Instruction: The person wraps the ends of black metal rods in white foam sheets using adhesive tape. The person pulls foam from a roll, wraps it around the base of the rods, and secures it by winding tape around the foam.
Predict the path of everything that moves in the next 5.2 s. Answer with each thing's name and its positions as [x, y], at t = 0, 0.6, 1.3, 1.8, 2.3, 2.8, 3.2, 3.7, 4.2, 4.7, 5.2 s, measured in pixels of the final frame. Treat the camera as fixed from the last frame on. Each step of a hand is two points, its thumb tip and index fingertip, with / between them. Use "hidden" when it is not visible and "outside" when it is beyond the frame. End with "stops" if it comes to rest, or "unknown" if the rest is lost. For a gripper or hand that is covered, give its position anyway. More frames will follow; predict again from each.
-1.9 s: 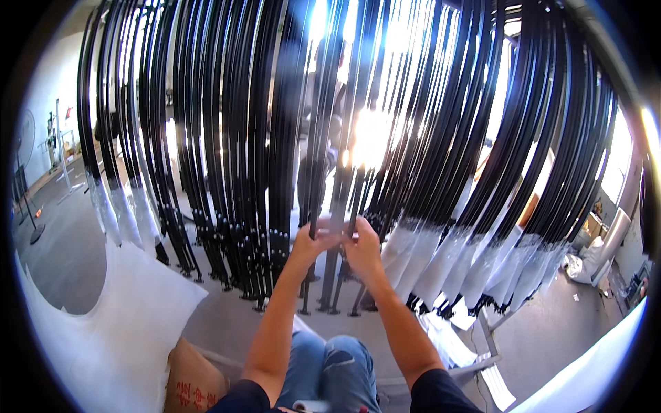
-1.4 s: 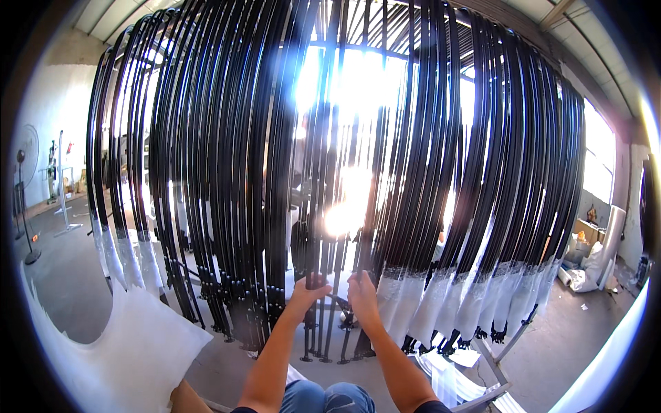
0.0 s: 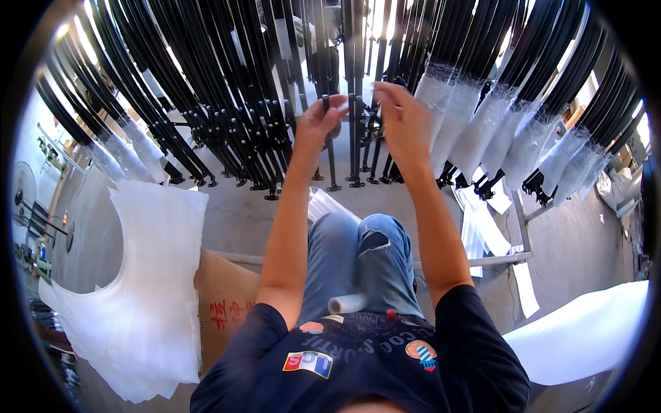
bundle of black metal rods: [341, 77] [356, 76] [339, 81] [351, 86] [343, 81] outside outside [348, 48] [344, 77] [344, 87] [379, 85]
left hand: [338, 108]/[343, 99] [360, 112]/[361, 104] [356, 100]/[351, 96] [369, 121]/[365, 105] [359, 122]/[356, 110] [356, 126]/[355, 115] [358, 130]/[358, 118] [359, 130]/[357, 118] [354, 127]/[352, 115] [354, 122]/[352, 115] [309, 92]/[310, 72]
right hand: [382, 95]/[380, 87] [372, 108]/[373, 98] [366, 105]/[374, 102] [424, 110]/[424, 96] [385, 91]/[376, 90] [382, 91]/[375, 100] [384, 92]/[377, 106] [381, 97]/[381, 110] [347, 98]/[354, 96] [351, 106]/[349, 93] [364, 104]/[364, 93]

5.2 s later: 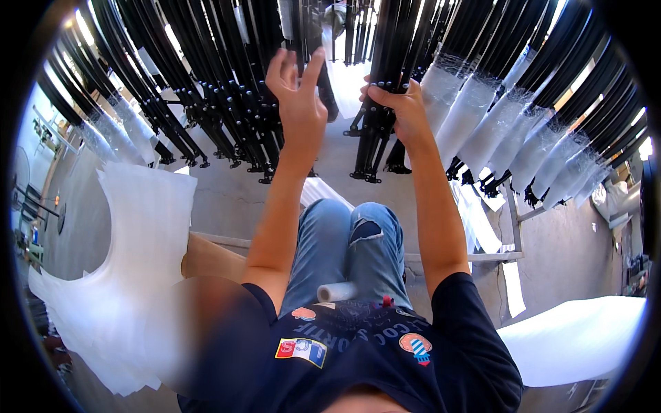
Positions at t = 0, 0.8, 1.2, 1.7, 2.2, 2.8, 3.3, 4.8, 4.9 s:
bundle of black metal rods: [385, 72] [361, 96] [351, 96] [359, 99] [345, 170] [382, 77] [383, 70] [369, 84] [371, 86]
white foam sheet: [134, 263] [134, 263] [134, 263] [134, 263] [134, 263] [134, 263] [115, 282] [352, 269] [384, 261]
left hand: [312, 75]/[314, 53] [375, 71]/[386, 71] [372, 77]/[378, 66] [376, 78]/[386, 68] [375, 98]/[386, 88] [369, 98]/[371, 93] [383, 105]/[382, 106] [380, 114]/[383, 98] [384, 114]/[387, 99]
right hand: [369, 91]/[369, 80] [379, 113]/[381, 101] [406, 113]/[404, 109] [373, 115]/[372, 108] [358, 250]/[356, 248] [288, 223]/[283, 221] [160, 165]/[159, 155] [355, 183]/[356, 175] [368, 183]/[370, 175]

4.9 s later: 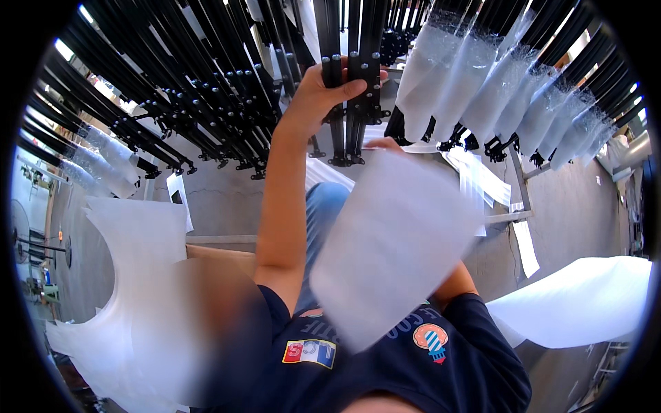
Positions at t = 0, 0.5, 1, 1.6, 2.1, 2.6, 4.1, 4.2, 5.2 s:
bundle of black metal rods: [352, 57] [351, 67] [347, 55] [353, 59] [361, 47] [361, 43] [347, 21] [345, 20] [365, 1]
white foam sheet: [393, 246] [317, 190] [319, 209] [359, 170] [382, 151] [390, 145] [397, 122] [393, 120] [404, 109]
left hand: [372, 86]/[372, 69] [361, 90]/[361, 71] [364, 87]/[368, 72] [333, 135]/[366, 75] [336, 107]/[360, 80] [330, 76]/[340, 53] [358, 82]/[320, 52] [352, 75]/[311, 45] [370, 87]/[363, 76]
right hand: [365, 163]/[366, 154] [354, 134]/[356, 131] [369, 156]/[372, 140] [372, 111]/[371, 105] [386, 85]/[384, 83] [395, 68]/[389, 62] [370, 44]/[373, 33] [372, 46]/[373, 35] [353, 120]/[383, 83]

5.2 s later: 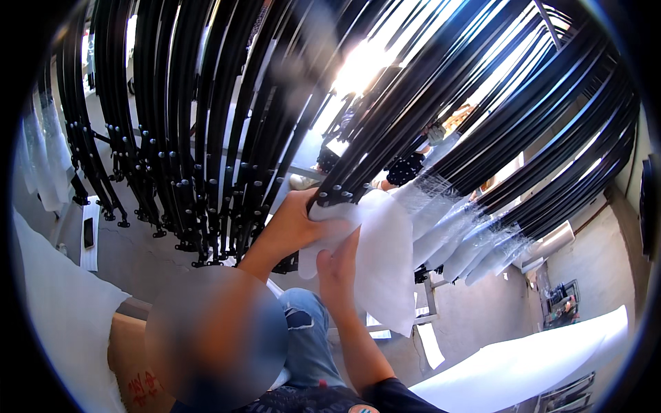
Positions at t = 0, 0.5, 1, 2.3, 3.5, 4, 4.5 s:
bundle of black metal rods: [377, 139] [376, 141] [371, 138] [366, 134] [368, 145] [351, 157] [321, 159]
white foam sheet: [374, 253] [365, 248] [360, 256] [322, 241] [324, 250] [337, 251] [317, 240]
left hand: [351, 226]/[342, 208] [346, 227]/[339, 205] [345, 225]/[336, 204] [334, 225]/[328, 202] [338, 229]/[333, 210] [348, 222]/[340, 195] [323, 216]/[312, 194]
right hand: [320, 248]/[353, 217] [328, 242]/[356, 208] [317, 242]/[350, 209] [340, 177]/[338, 155] [389, 178]/[351, 180] [388, 204]/[392, 203] [348, 170]/[348, 155]

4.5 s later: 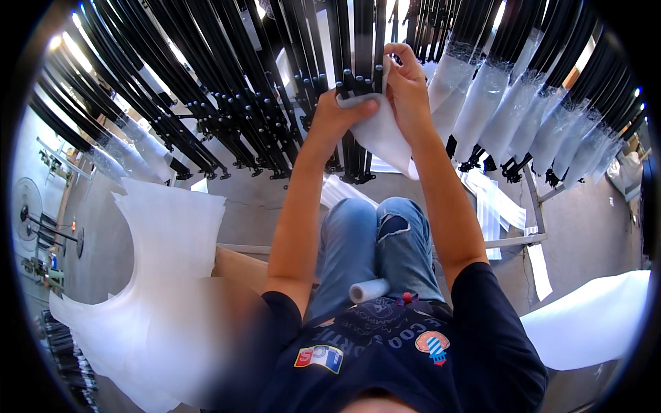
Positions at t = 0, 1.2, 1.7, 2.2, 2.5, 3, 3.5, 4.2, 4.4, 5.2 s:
bundle of black metal rods: [359, 62] [369, 72] [365, 74] [360, 62] [360, 56] [374, 60] [370, 58] [371, 58] [369, 59] [371, 32]
white foam sheet: [380, 129] [378, 131] [360, 134] [339, 138] [338, 137] [367, 146] [398, 128] [399, 133] [398, 132] [397, 157]
left hand: [376, 105]/[367, 94] [343, 74]/[336, 70] [338, 75]/[335, 63] [335, 79]/[336, 69] [336, 82]/[335, 73] [339, 98]/[341, 95] [393, 114]/[357, 83] [359, 98]/[351, 87] [349, 62]/[347, 42] [391, 57]/[379, 72]
right hand: [383, 61]/[378, 50] [393, 67]/[392, 67] [386, 72]/[376, 54] [387, 65]/[386, 66] [384, 63]/[377, 50] [374, 75]/[366, 61] [431, 55]/[382, 43] [395, 90]/[385, 60] [396, 85]/[386, 58] [398, 78]/[392, 58]

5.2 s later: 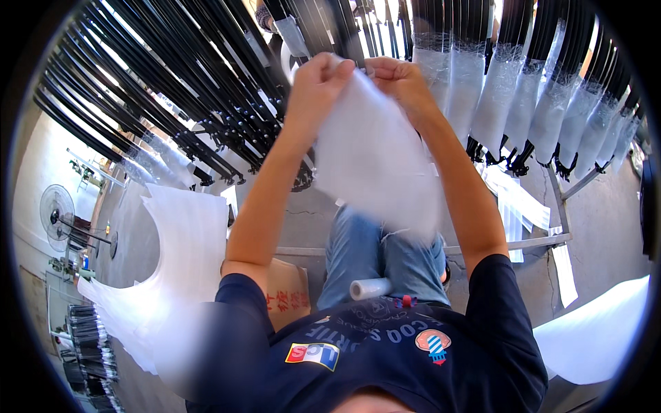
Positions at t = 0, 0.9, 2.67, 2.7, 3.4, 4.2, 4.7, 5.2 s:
bundle of black metal rods: [339, 41] [337, 43] [357, 34] [357, 30] [349, 39] [364, 34] [371, 33] [369, 29]
white foam sheet: [374, 155] [412, 93] [386, 89] [382, 91] [392, 86] [371, 106] [372, 97] [384, 110]
left hand: [348, 63]/[343, 78] [371, 91]/[360, 84] [372, 102]/[366, 96] [371, 102]/[366, 96] [357, 94]/[356, 93] [334, 88]/[367, 98] [344, 72]/[331, 48] [392, 87]/[384, 78]
right hand: [371, 80]/[364, 62] [424, 108]/[421, 90] [373, 74]/[381, 31] [376, 70]/[380, 32] [371, 124]/[376, 100] [363, 117]/[364, 92] [377, 97]/[360, 78] [375, 90]/[370, 80]

